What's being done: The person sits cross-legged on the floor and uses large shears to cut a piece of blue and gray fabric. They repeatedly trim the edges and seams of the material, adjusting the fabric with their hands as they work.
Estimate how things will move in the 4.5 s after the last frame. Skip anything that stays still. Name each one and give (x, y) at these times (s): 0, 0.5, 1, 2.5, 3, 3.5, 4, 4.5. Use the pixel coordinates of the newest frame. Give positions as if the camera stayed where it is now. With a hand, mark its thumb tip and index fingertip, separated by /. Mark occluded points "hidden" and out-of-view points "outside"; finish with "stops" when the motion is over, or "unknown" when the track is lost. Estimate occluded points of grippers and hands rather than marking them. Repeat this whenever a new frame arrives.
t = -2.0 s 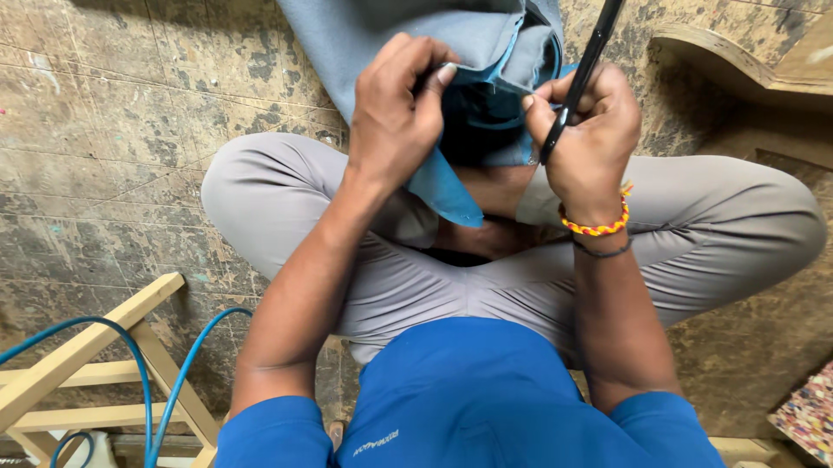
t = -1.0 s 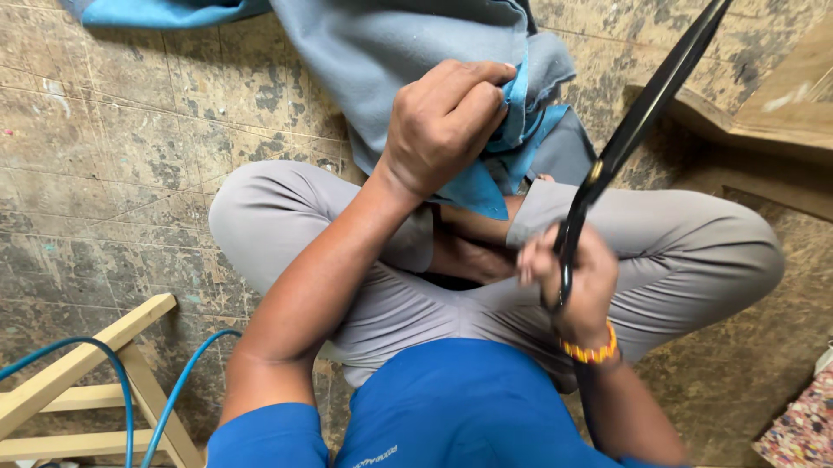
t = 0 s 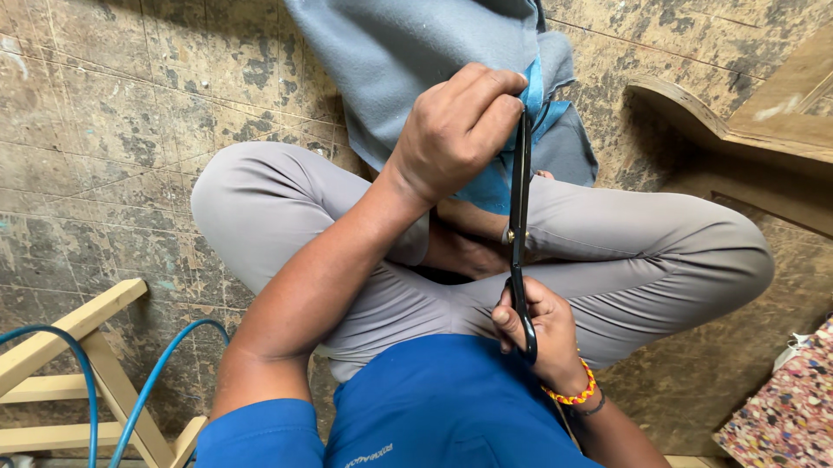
large black shears: (517, 234) (648, 119) (635, 25) (493, 230) (498, 229) (504, 228) (498, 227) (607, 55)
blue and gray fabric: (436, 55) (441, 54) (434, 28) (436, 31) (434, 32) (434, 30) (431, 29) (428, 20)
left hand: (512, 109)/(508, 103) (511, 113)/(506, 110) (490, 108)/(478, 100) (495, 100)/(482, 90) (500, 97)/(480, 93) (498, 103)/(485, 93) (495, 103)/(481, 89) (495, 107)/(479, 98)
right hand: (494, 312)/(504, 316) (538, 200)/(563, 193) (542, 109)/(573, 101) (484, 312)/(483, 309) (482, 305)/(489, 312) (489, 303)/(499, 309) (482, 305)/(492, 311) (508, 147)/(548, 125)

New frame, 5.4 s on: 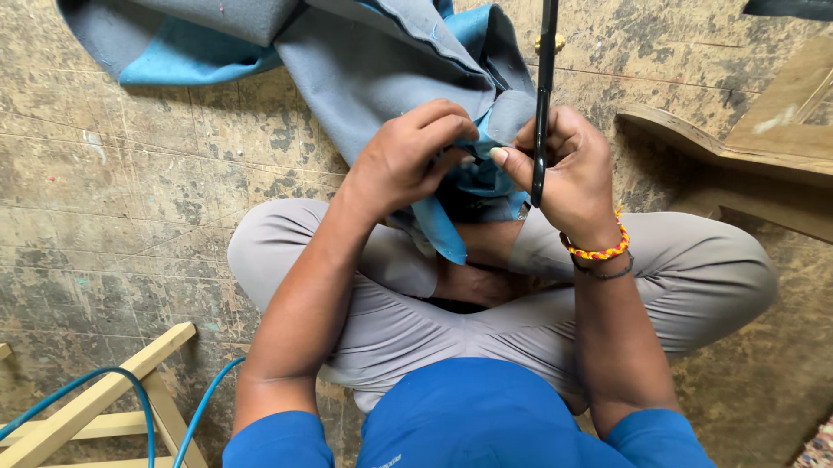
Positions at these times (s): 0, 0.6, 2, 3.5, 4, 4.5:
large black shears: (547, 58) (592, 138) (498, 251) (541, 42) (519, 57) (523, 66)
left hand: (462, 151)/(469, 134) (465, 136)/(451, 135) (467, 148)/(459, 142) (450, 155)/(476, 130) (456, 145)/(462, 137) (454, 153)/(455, 144)
right hand: (498, 156)/(525, 144) (519, 218)/(541, 211) (491, 327)/(502, 329) (486, 149)/(507, 139) (488, 165)/(511, 152) (478, 167)/(498, 160)

